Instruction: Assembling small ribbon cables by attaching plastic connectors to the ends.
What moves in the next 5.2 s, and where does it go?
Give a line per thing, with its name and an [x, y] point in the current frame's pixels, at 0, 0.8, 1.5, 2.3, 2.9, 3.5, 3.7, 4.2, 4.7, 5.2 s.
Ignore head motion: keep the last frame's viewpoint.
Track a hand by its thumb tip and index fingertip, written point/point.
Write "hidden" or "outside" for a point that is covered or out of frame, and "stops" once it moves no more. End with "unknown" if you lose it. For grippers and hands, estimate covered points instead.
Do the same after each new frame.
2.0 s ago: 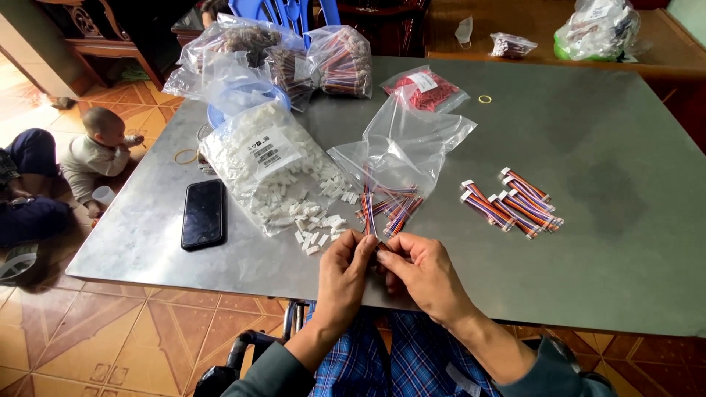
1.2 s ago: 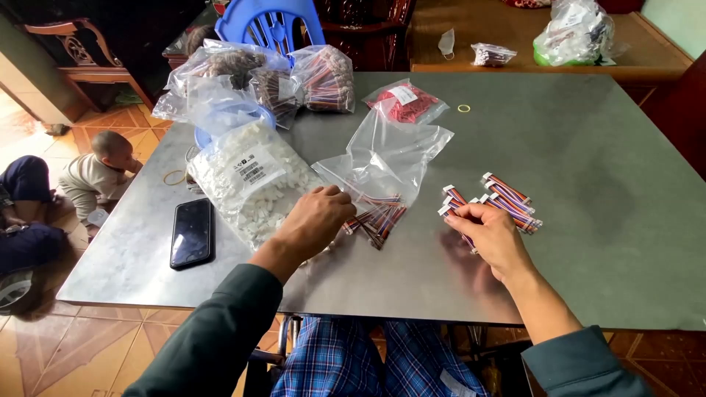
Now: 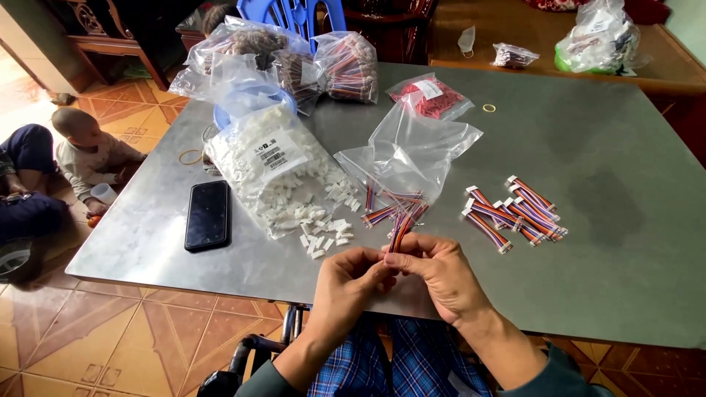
multicolored ribbon cable: [398, 237] [402, 269] [397, 284] [406, 283] [397, 267] [393, 266] [404, 261] [424, 253] [419, 251] [409, 252]
small white plastic connector: hidden hidden hidden hidden hidden hidden hidden hidden [364, 222] [385, 244]
left hand: [394, 260]/[397, 266] [392, 258]/[395, 254] [394, 259]/[387, 269] [391, 256]/[392, 263] [386, 254]/[382, 259] [380, 251]/[376, 267] [392, 252]/[388, 250] [328, 244]/[329, 237] [367, 242]/[366, 220] [380, 246]/[385, 241]
right hand: [384, 258]/[389, 261] [390, 255]/[399, 268] [384, 268]/[386, 281] [386, 271]/[406, 286] [384, 262]/[396, 280] [384, 263]/[381, 270] [396, 255]/[392, 263] [407, 244]/[409, 251] [406, 246]/[410, 262] [401, 251]/[396, 256]

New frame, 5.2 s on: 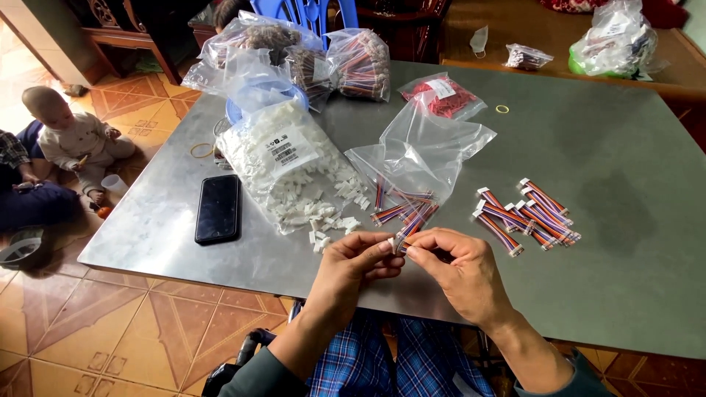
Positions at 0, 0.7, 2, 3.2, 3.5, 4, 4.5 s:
small white plastic connector: [395, 243] [396, 246] [401, 256] stops
left hand: [390, 245]/[395, 239] [391, 246]/[399, 238] [393, 260]/[398, 244] [393, 260]/[399, 246] [390, 260]/[396, 246] [394, 245]/[398, 254] [395, 247]/[395, 265]

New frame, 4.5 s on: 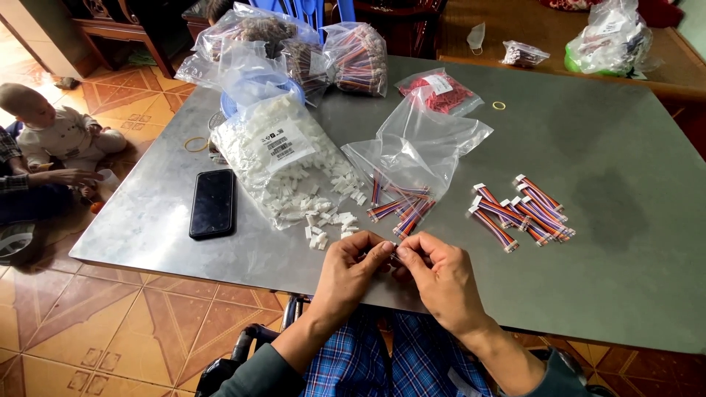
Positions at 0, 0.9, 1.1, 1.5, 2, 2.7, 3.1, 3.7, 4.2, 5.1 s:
multicolored ribbon cable: [411, 259] [412, 257] [413, 256] [422, 256] [438, 258] [433, 255] [413, 266] [479, 218] stops
small white plastic connector: [394, 249] [395, 245] [396, 244] [403, 242] [420, 232] [414, 233] [396, 248] [457, 203] stops
multicolored ribbon cable: hidden hidden hidden hidden [385, 204] [378, 223] [402, 227] [396, 230] [404, 227] [398, 267]
left hand: [392, 242]/[391, 260] [394, 239]/[398, 252] [394, 239]/[398, 252] [395, 248]/[392, 258] [375, 217]/[376, 212] [378, 243]/[385, 244] [391, 237]/[387, 253] [394, 250]/[377, 240] [400, 253]/[378, 237] [392, 245]/[394, 250]
right hand: [399, 251]/[392, 259] [391, 253]/[389, 262] [392, 252]/[389, 260] [405, 252]/[401, 259] [420, 247]/[415, 247] [413, 247]/[413, 249] [400, 258]/[399, 268] [432, 233]/[429, 231] [396, 243]/[393, 237] [385, 252]/[395, 272]

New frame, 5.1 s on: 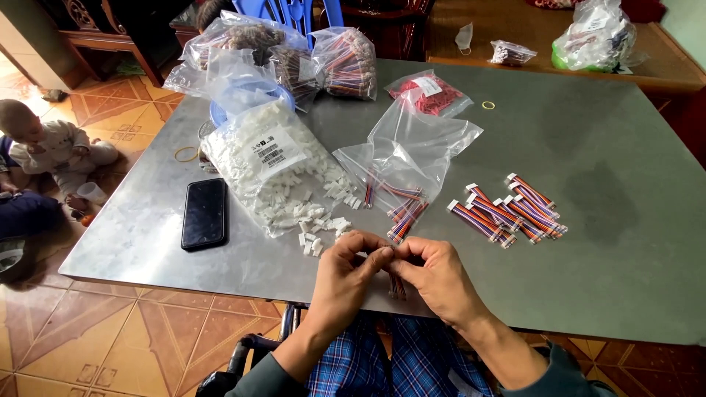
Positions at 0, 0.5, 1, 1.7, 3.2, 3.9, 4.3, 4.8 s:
multicolored ribbon cable: [395, 272] [404, 280] [402, 263] [423, 250] [409, 251] [413, 252] [411, 258] [411, 259]
left hand: [388, 250]/[390, 255] [394, 253]/[392, 260] [384, 245]/[385, 250] [333, 251]/[322, 242] [379, 239]/[386, 233] [382, 241]/[388, 235] [384, 244]/[390, 238] [386, 247]/[391, 240]
right hand: [382, 258]/[393, 278] [384, 265]/[395, 278] [384, 256]/[382, 260] [408, 238]/[409, 246] [395, 251]/[395, 260] [399, 252]/[399, 262] [397, 255]/[395, 263] [398, 257]/[401, 266]

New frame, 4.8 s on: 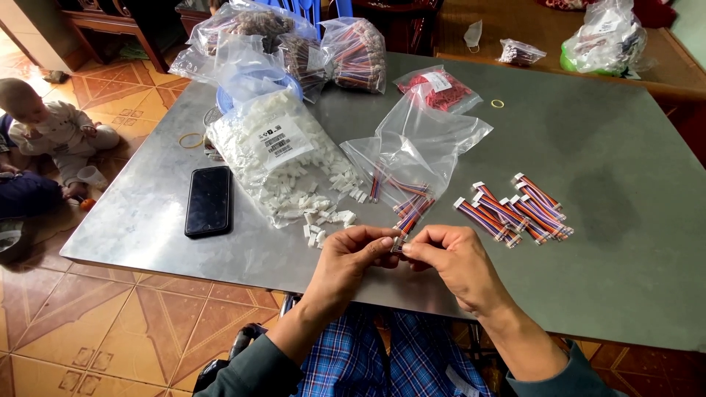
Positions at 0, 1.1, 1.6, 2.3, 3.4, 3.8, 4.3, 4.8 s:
multicolored ribbon cable: [416, 253] [416, 248] [414, 248] [413, 243] [407, 251] [407, 254] [404, 255] [454, 249]
small white plastic connector: [395, 244] [393, 243] [393, 240] [392, 233] [390, 234] [392, 236] [389, 238] [440, 222]
left hand: [392, 240]/[396, 233] [388, 245]/[393, 231] [387, 245]/[390, 230] [384, 230]/[391, 223] [382, 228]/[384, 246] [385, 229]/[387, 244] [382, 228]/[384, 246] [415, 236]/[391, 217]
right hand: [404, 250]/[406, 259] [405, 249]/[406, 256] [403, 247]/[402, 247] [400, 239]/[397, 241] [387, 247]/[388, 250] [387, 247]/[389, 250] [387, 248]/[386, 254] [436, 232]/[436, 240]

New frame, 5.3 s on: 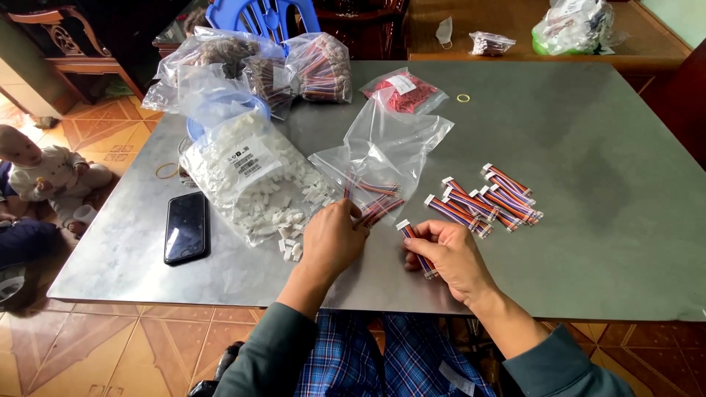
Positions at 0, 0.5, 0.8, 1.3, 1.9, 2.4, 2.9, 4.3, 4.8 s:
multicolored ribbon cable: [418, 249] [417, 250] [393, 266] [379, 273] [374, 276] [451, 231] stops
small white plastic connector: [403, 225] [400, 226] [374, 243] [364, 244] [358, 248] [427, 218] stops
multicolored ribbon cable: [371, 215] [355, 210] [347, 256] [359, 241] [359, 244] [365, 238] [369, 240] [367, 275] [374, 281]
left hand: [363, 233]/[354, 219] [341, 226]/[352, 219] [363, 245]/[369, 251] [363, 242]/[364, 254] [357, 242]/[359, 260] [367, 258]/[345, 254] [368, 265]/[347, 251] [365, 253]/[363, 256] [363, 255]/[363, 261]
right hand: [401, 241]/[404, 242] [399, 243]/[402, 242] [374, 261]/[379, 261] [368, 261]/[370, 271] [365, 265]/[368, 278] [378, 251]/[376, 236] [364, 257]/[361, 249] [351, 269]/[362, 276] [358, 268]/[368, 278]

